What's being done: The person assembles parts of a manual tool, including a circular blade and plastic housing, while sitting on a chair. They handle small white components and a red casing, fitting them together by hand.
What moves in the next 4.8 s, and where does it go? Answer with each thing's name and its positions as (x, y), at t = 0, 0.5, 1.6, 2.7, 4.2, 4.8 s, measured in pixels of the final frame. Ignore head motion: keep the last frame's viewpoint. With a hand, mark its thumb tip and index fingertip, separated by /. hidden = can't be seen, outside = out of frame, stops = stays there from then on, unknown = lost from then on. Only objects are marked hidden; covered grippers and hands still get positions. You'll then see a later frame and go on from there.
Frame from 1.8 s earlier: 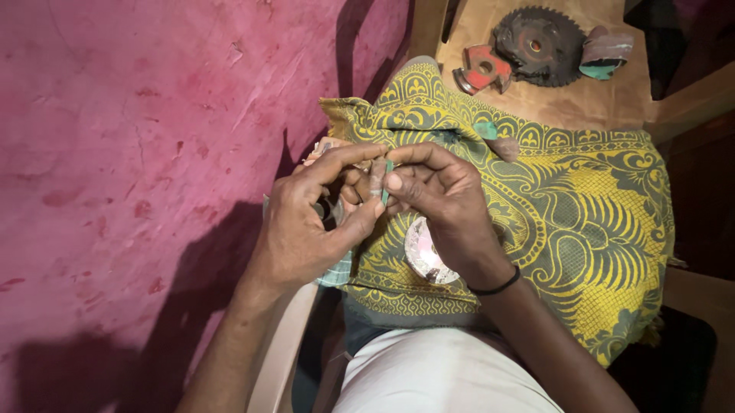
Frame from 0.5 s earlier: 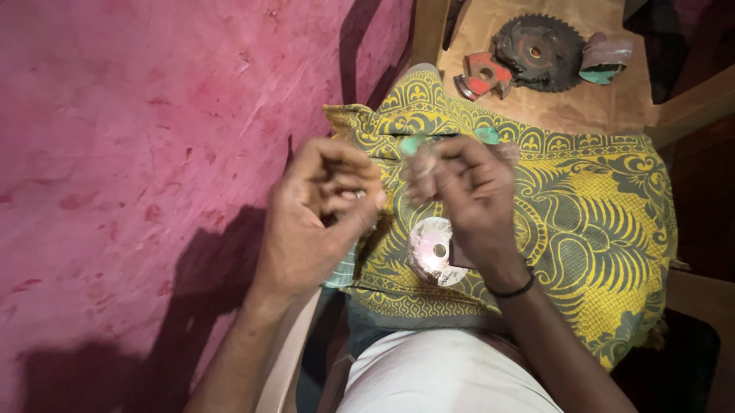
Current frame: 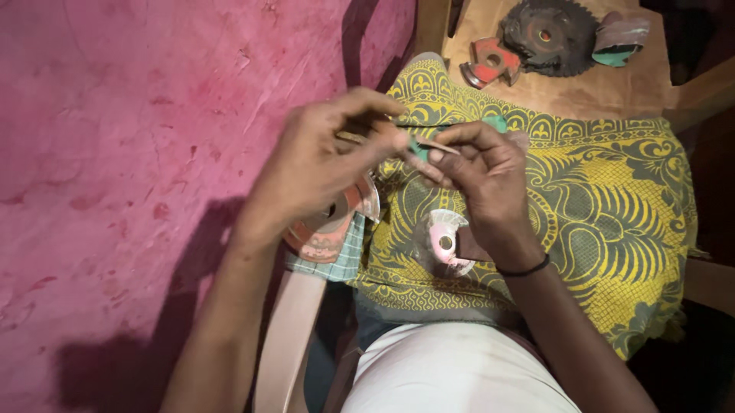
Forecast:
small green-backed sandpaper piece: (430, 146) (419, 159) (414, 185) (406, 190) (403, 189) (409, 183)
left hand: (400, 140)/(405, 116) (416, 158)/(421, 145) (414, 169)/(414, 162) (406, 180)/(406, 169) (403, 171)/(408, 160) (403, 176)/(409, 157)
right hand: (438, 152)/(439, 139) (425, 169)/(422, 157) (420, 175)/(425, 169) stops

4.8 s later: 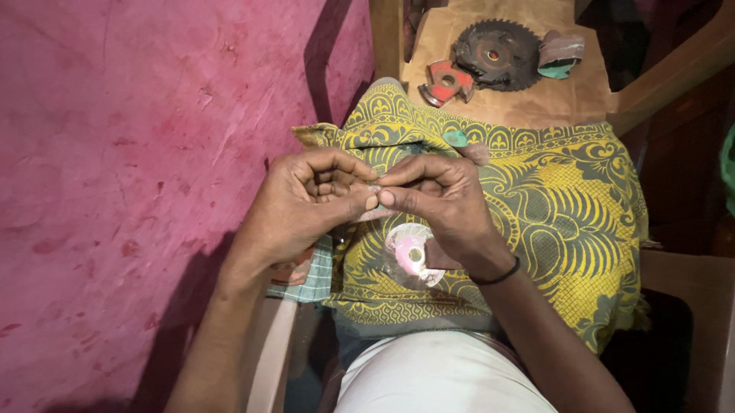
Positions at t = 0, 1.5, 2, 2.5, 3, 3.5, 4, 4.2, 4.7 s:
small green-backed sandpaper piece: (376, 204) (378, 184) (380, 182) (387, 177) (390, 178) (379, 189) (382, 205) (377, 206) (365, 199)
left hand: (369, 198)/(373, 180) (369, 187)/(367, 172) (370, 195)/(371, 175) (376, 190)/(379, 168) (379, 194)/(377, 154) (378, 199)/(379, 159) (381, 219)/(388, 182) (383, 214)/(382, 174) (317, 175)/(288, 132)
right hand: (388, 198)/(387, 187) (391, 190)/(389, 172) (392, 196)/(396, 178) (404, 191)/(408, 170) (405, 187)/(427, 155) (394, 194)/(389, 186) (398, 215)/(394, 200) (395, 218)/(381, 193) (374, 205)/(361, 175)

